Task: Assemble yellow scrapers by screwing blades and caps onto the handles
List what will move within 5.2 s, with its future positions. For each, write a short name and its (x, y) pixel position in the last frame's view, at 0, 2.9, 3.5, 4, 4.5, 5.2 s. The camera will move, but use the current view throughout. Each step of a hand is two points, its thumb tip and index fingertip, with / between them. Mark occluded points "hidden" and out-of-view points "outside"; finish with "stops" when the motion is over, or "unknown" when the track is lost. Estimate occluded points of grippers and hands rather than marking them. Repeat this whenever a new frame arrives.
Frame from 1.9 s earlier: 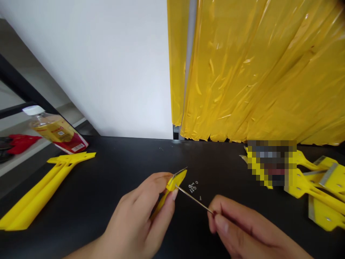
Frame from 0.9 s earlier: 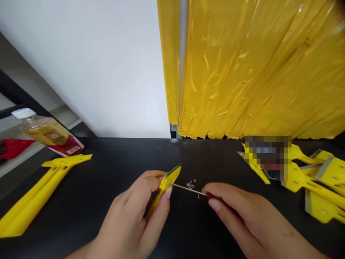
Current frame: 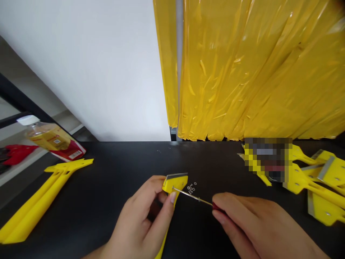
yellow scraper with blade: (170, 200) (307, 240) stops
small red-handled screwdriver: (211, 205) hidden hidden (240, 176) (241, 172) (241, 167)
yellow scraper handle: (49, 194) hidden hidden (155, 220) (164, 211) (164, 212)
yellow plastic cap plate: hidden hidden hidden (250, 155) (250, 155) (233, 157)
right hand: (217, 213)/(218, 223) (216, 189)/(202, 191) unknown

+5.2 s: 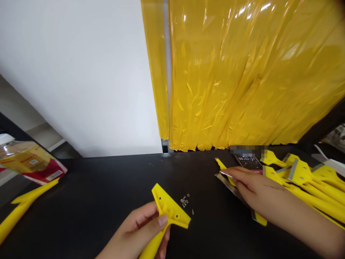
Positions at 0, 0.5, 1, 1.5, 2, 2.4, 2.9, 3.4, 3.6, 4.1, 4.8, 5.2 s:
small red-handled screwdriver: (229, 176) (228, 179) (222, 170) (218, 164) (211, 174) (203, 192) (196, 203) (189, 223) (188, 224) (186, 230) (225, 211) (222, 215)
yellow scraper handle: (161, 230) (160, 234) (159, 234) (157, 245) (156, 251) outside (156, 254) outside outside outside outside outside
metal scraper blade: hidden (218, 172) (218, 172) (217, 168) (200, 198) (188, 209) (172, 218) (177, 236) (175, 237) (172, 245) (174, 240) (174, 239)
yellow plastic cap plate: hidden (227, 184) (230, 221) (230, 221) (230, 221) hidden hidden hidden hidden hidden (222, 216) (219, 226)
yellow plastic cap plate: (222, 166) (218, 163) (230, 182) stops
left hand: (170, 213)/(169, 231) (171, 215)/(169, 234) (171, 213)/(170, 232) (173, 219)/(171, 238) (173, 219)/(173, 238) (175, 228)/(184, 238) (173, 223)/(176, 237) (176, 233)/(180, 245) (177, 237)/(182, 251) (177, 230)/outside (174, 225)/(176, 254) (173, 224)/(175, 253)

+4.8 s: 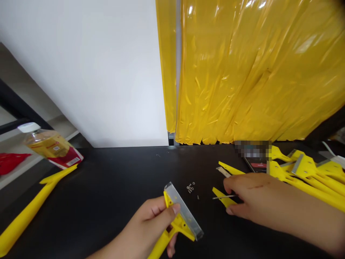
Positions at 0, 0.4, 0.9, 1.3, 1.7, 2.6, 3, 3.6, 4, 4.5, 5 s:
small red-handled screwdriver: (227, 196) (224, 199) (217, 198) (206, 199) (205, 199) (204, 206) (201, 207) (205, 215) (227, 187) (221, 180) (201, 190)
yellow scraper handle: (168, 237) (167, 236) (166, 242) (166, 247) (168, 248) (169, 248) (166, 249) (182, 217) (175, 209) (170, 220) (165, 210)
metal scraper blade: (184, 210) (184, 209) (185, 216) (180, 213) (179, 214) (172, 200) (182, 205) (188, 205) (193, 177) (180, 177) (170, 176)
yellow plastic cap plate: (224, 199) (222, 207) (207, 222) (192, 217) (191, 217) (186, 221) (181, 215) (190, 216) hidden hidden hidden
left hand: (181, 203)/(183, 227) (181, 202)/(183, 226) (184, 207)/(188, 228) (185, 212)/(187, 229) (191, 224)/(188, 227) (183, 208)/(185, 231) (190, 225)/(185, 226) (167, 220)/(178, 207) (182, 198)/(170, 182) (183, 186)/(190, 209) (174, 183)/(178, 200)
right hand: (231, 204)/(233, 198) (234, 214)/(230, 206) (204, 216)/(212, 215) (189, 210)/(201, 214) (187, 210)/(198, 213) (186, 215)/(196, 218) (183, 216)/(194, 216) (187, 234)/(203, 239) (203, 198)/(217, 206) (197, 190)/(209, 195) (199, 186)/(192, 187)

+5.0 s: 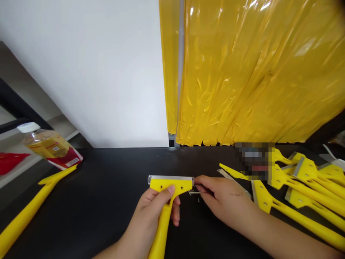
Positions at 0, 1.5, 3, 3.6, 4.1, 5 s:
small red-handled screwdriver: (202, 193) (212, 202) (210, 195) (209, 192) (209, 165) (210, 170)
yellow scraper handle: (165, 213) (172, 231) (167, 222) (167, 221) (159, 209) (161, 209)
metal scraper blade: (171, 178) (181, 190) (173, 184) (177, 185) (164, 174) (166, 174)
left hand: (175, 185)/(179, 203) (181, 200)/(191, 225) (179, 193)/(182, 209) (177, 190)/(183, 213) (170, 181)/(171, 198) (170, 181)/(172, 197)
right hand: (200, 189)/(193, 190) (201, 186)/(198, 206) (197, 191)/(203, 206) (190, 197)/(199, 206) (205, 167)/(199, 168) (212, 158)/(211, 166)

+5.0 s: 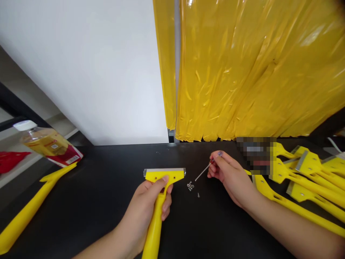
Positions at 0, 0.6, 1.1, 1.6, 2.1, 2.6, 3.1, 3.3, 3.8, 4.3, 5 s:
small red-handled screwdriver: (210, 165) (207, 164) (207, 164) (211, 165) (212, 165) (213, 166) (212, 168) (213, 167) (214, 172) stops
yellow scraper handle: (159, 204) (159, 205) (159, 205) (159, 205) (160, 206) (159, 205) (159, 206) (159, 206) (166, 216) stops
metal scraper blade: (164, 170) (165, 171) (165, 170) (165, 171) (165, 171) (165, 170) (165, 171) (165, 171) (176, 182) stops
left hand: (169, 177)/(170, 192) (169, 178)/(171, 193) (169, 177)/(171, 193) (169, 178)/(170, 194) (170, 178)/(171, 193) (169, 177)/(171, 194) (170, 177)/(171, 193) (169, 178)/(171, 194) (177, 186)/(176, 209) (179, 189)/(178, 213) (178, 189)/(178, 214)
right hand: (212, 152)/(210, 161) (208, 154)/(207, 162) (209, 154)/(208, 162) (213, 157)/(212, 163) (212, 158)/(211, 165) (212, 160)/(212, 166) (211, 163)/(211, 169) (212, 162)/(212, 169) (222, 160)/(217, 168) (218, 162)/(214, 170) (219, 160)/(215, 167)

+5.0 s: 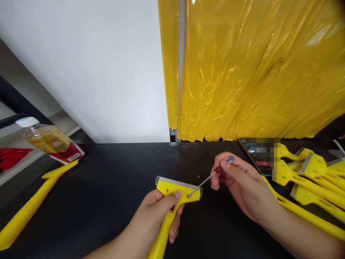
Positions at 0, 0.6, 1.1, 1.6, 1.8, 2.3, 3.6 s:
small red-handled screwdriver: (215, 173) (215, 173) (217, 180) (222, 198) (223, 208) (221, 207) (215, 203)
right hand: (222, 161)/(218, 168) (222, 161)/(219, 169) (224, 174)/(220, 178) (227, 205)/(221, 202) (226, 217)/(217, 213) (212, 207)/(230, 223) (220, 202)/(229, 213)

